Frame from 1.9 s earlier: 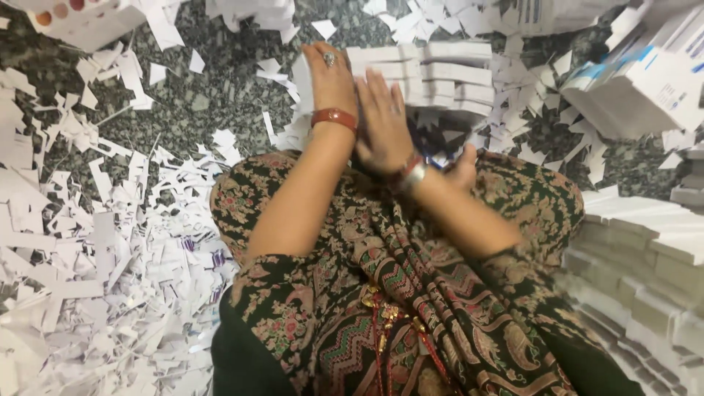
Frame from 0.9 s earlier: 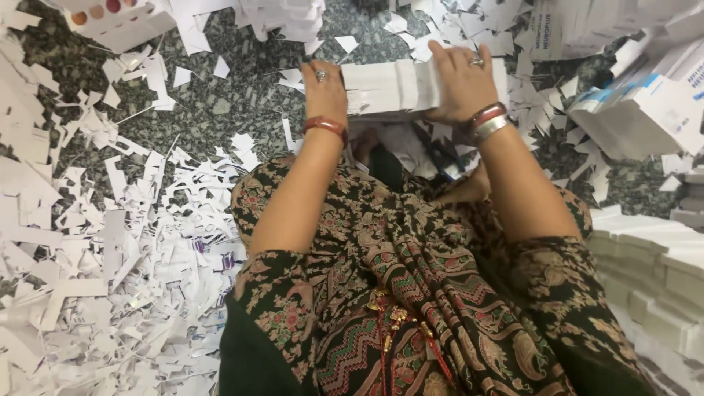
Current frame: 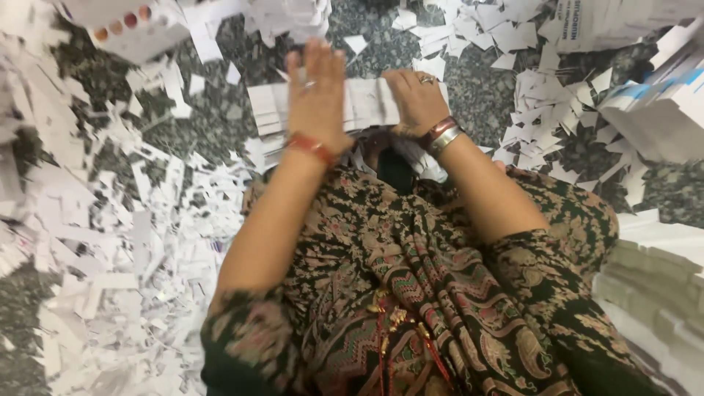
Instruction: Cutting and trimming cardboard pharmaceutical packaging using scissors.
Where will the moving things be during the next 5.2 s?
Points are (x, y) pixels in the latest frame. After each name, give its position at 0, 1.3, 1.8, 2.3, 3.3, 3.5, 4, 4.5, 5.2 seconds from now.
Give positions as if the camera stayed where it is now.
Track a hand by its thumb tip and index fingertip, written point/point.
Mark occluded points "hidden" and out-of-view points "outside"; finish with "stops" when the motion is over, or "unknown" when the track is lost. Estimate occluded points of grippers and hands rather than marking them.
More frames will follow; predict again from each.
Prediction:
blue-handled pliers: hidden (422, 161) (506, 122) (432, 134) (404, 148) (387, 166) (405, 193) (405, 159) (422, 108)
left hand: (345, 127)/(332, 52) (339, 111)/(336, 63) (339, 94)/(334, 67) (340, 97)/(335, 67) (341, 105)/(339, 70) (341, 107)/(341, 72) (345, 99)/(343, 70) (332, 100)/(330, 66) (347, 90)/(346, 57)
right hand: (389, 125)/(388, 76) (438, 169)/(447, 153) (510, 137)/(513, 113) (462, 164)/(450, 132) (428, 167)/(424, 168) (415, 182)/(409, 177) (433, 209)/(423, 201) (408, 173)/(405, 153) (456, 137)/(442, 112)

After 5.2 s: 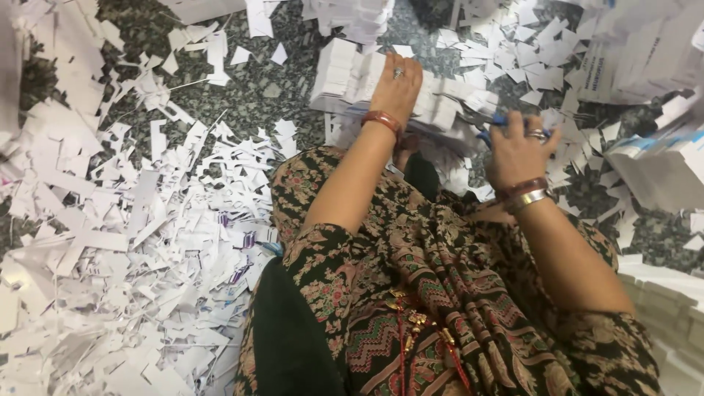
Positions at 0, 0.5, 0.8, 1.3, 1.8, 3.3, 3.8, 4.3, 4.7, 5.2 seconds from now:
stack of white die-cut carton blanks: (405, 92) (423, 84) (423, 88) (429, 95) (432, 97) (413, 98) (410, 90) (400, 96) (397, 91) (398, 104)
blue-handled pliers: (484, 120) (494, 136) (490, 145) (503, 163) (440, 178) (427, 174) (417, 174) (459, 178) (499, 156) (483, 125)
left hand: (408, 89)/(415, 58) (433, 73)/(435, 53) (435, 78)/(440, 54) (438, 78)/(440, 55) (440, 76)/(442, 53) (429, 87)/(433, 60) (416, 79)/(418, 53) (399, 107)/(413, 59) (401, 94)/(410, 59) (399, 106)/(408, 69)
right hand: (502, 155)/(494, 129) (494, 170)/(486, 157) (490, 177)/(474, 157) (501, 201)/(491, 183) (442, 196)/(443, 169) (478, 108)/(484, 87) (413, 193)/(414, 163) (455, 192)/(461, 172) (504, 184)/(503, 156) (496, 167)/(487, 138)

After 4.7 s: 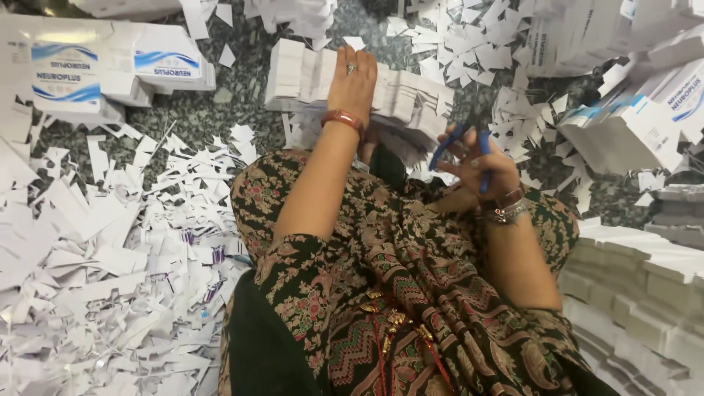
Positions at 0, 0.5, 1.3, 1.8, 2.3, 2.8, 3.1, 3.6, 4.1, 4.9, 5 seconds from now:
stack of white die-cut carton blanks: (360, 86) (362, 99) (365, 98) (363, 99) (373, 97) (372, 97) (368, 104) (374, 111) (380, 102) (363, 98) (367, 101)
blue-handled pliers: (468, 139) (450, 109) (441, 120) (431, 150) (436, 181) (462, 154) (477, 122) (463, 130) (458, 156) (440, 168) (440, 168)
left hand: (364, 88)/(367, 53) (364, 101)/(367, 63) (358, 98)/(358, 69) (369, 107)/(375, 70) (378, 97)/(383, 62) (369, 104)/(378, 62) (368, 99)/(374, 64) (382, 101)/(389, 73) (394, 89)/(396, 69) (370, 115)/(379, 65) (371, 117)/(381, 64)
right hand: (475, 166)/(470, 139) (467, 150)/(454, 122) (454, 150)/(459, 139) (444, 169)/(430, 158) (454, 200)/(427, 189) (450, 179)/(450, 155) (483, 157)/(475, 123) (472, 156)/(474, 136) (473, 178)/(459, 171) (429, 100)/(441, 68) (430, 96)/(430, 81)

